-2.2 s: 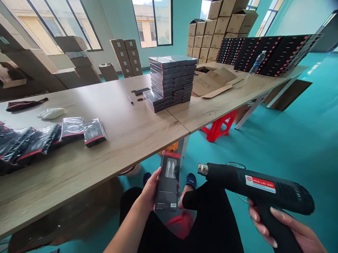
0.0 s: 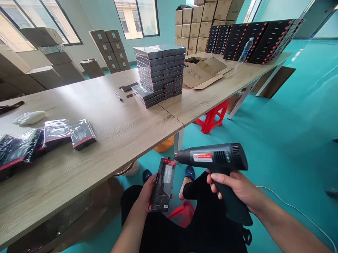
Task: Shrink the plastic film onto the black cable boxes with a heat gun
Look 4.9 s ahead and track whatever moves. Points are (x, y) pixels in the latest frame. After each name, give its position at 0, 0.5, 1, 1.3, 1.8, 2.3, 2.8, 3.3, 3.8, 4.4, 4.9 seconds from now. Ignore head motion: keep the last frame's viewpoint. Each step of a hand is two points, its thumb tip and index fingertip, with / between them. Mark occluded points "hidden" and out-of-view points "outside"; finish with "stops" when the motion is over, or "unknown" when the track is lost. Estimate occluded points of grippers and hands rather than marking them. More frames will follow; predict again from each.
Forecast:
black heat gun: (217, 160) (220, 165) (213, 164) (206, 177) (200, 185) (221, 185) (209, 187) (214, 185) (210, 182) (207, 177) (219, 177)
black cable box in shrink film: (163, 185) (160, 185) (161, 183) (159, 178) (158, 177) (159, 179) (155, 178) (154, 180) (157, 182) (156, 181) (156, 179)
left hand: (159, 172)/(169, 176) (155, 173)/(166, 173) (157, 172)/(167, 174) (154, 171)/(162, 171) (153, 172)/(162, 170) (153, 173)/(159, 169) (154, 175)/(158, 168) (147, 175)/(154, 172) (148, 176)/(157, 172) (149, 176)/(155, 173) (151, 176)/(153, 170)
right hand: (210, 174)/(207, 179) (212, 177)/(208, 180) (209, 185)/(206, 190) (202, 199)/(199, 204) (200, 201)/(196, 207) (219, 203)/(214, 203) (210, 208)/(210, 216) (215, 200)/(209, 199) (206, 201)/(201, 202) (204, 195)/(200, 197) (218, 191)/(211, 192)

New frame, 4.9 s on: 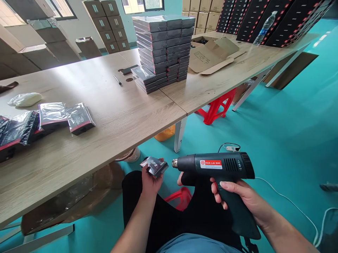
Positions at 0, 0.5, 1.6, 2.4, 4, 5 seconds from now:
black heat gun: (220, 167) (227, 181) (209, 188) (222, 165) (212, 166) (214, 173)
black cable box in shrink film: (155, 166) (163, 170) (158, 175) (166, 172) hidden (158, 162)
left hand: (150, 162)/(153, 158) (159, 171)/(160, 166) (155, 164)/(163, 165) (161, 162)/(171, 164) unknown
right hand: (218, 181)/(210, 181) (229, 195)/(221, 195) (214, 207)/(214, 209) (219, 185)/(212, 185) (214, 186)/(215, 190) (209, 193)/(208, 196)

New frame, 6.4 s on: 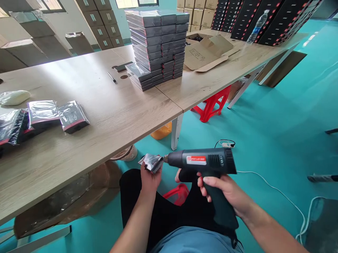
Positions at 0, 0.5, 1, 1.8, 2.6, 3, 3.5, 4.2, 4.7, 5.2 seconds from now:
black heat gun: (206, 162) (212, 158) (221, 175) (218, 146) (206, 167) (223, 161) (218, 158) (214, 145) (210, 181) (213, 154)
black cable box in shrink film: (152, 162) (152, 163) (159, 166) (160, 168) (155, 163) (156, 160) (157, 160) (157, 167) (152, 170) (155, 172)
left hand: (146, 159)/(150, 154) (147, 160)/(150, 155) (156, 167)/(156, 163) (157, 170)/(158, 163) (155, 167)/(155, 159) (150, 166)/(152, 158) (151, 165)/(151, 158) (153, 166)/(154, 162) (146, 158)/(156, 158) (149, 160)/(164, 159)
right hand: (203, 179)/(198, 179) (211, 171)/(205, 172) (220, 187)/(213, 188) (216, 161)/(209, 162) (204, 184)/(200, 185) (222, 174)/(215, 174) (211, 180)/(205, 179) (209, 164)/(204, 165) (212, 201)/(208, 203) (210, 164)/(205, 165)

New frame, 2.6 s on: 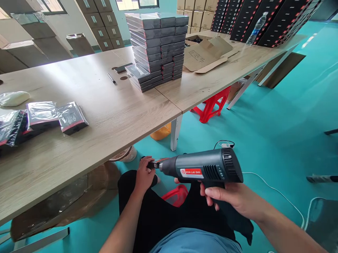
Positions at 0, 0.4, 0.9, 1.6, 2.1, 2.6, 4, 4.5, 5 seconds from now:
black heat gun: (204, 169) (221, 162) (216, 159) (212, 147) (209, 182) (212, 155) (203, 170) (191, 180) (187, 175)
black cable box in shrink film: (154, 164) (155, 161) (156, 161) (156, 168) (151, 171) (154, 173) (154, 167) (148, 165) (146, 164)
left hand: (154, 168)/(154, 160) (149, 167)/(151, 159) (150, 166)/(150, 159) (152, 167)/(153, 163) (145, 159)/(155, 159) (148, 162)/(163, 160) (147, 159)/(157, 158) (143, 161)/(146, 160) (140, 162)/(144, 160)
right hand: (203, 185)/(199, 187) (220, 175)/(213, 175) (210, 181)/(203, 181) (208, 165)/(202, 166) (211, 202)/(207, 205) (209, 165)/(204, 166) (202, 194)/(200, 197) (191, 196)/(189, 199) (184, 196)/(186, 201)

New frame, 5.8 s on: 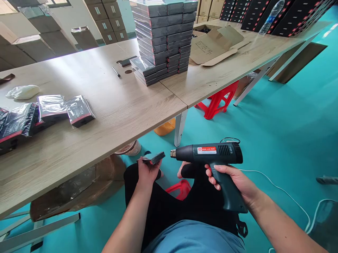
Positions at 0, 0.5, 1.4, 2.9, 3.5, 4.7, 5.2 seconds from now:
black heat gun: (213, 155) (200, 163) (215, 167) (206, 147) (200, 170) (202, 169) hidden
black cable box in shrink film: (152, 158) (152, 158) (152, 158) (158, 167) (150, 162) (156, 160) (155, 164)
left hand: (142, 156)/(148, 152) (144, 156)/(149, 153) (148, 158)/(150, 151) (152, 159)/(164, 157) (143, 156)/(150, 153) (152, 155)/(160, 153) unknown
right hand: (213, 166)/(207, 167) (199, 178)/(194, 177) (215, 183)/(207, 182) (202, 159)/(199, 160) (203, 185)/(200, 188) (201, 189)/(199, 191) unknown

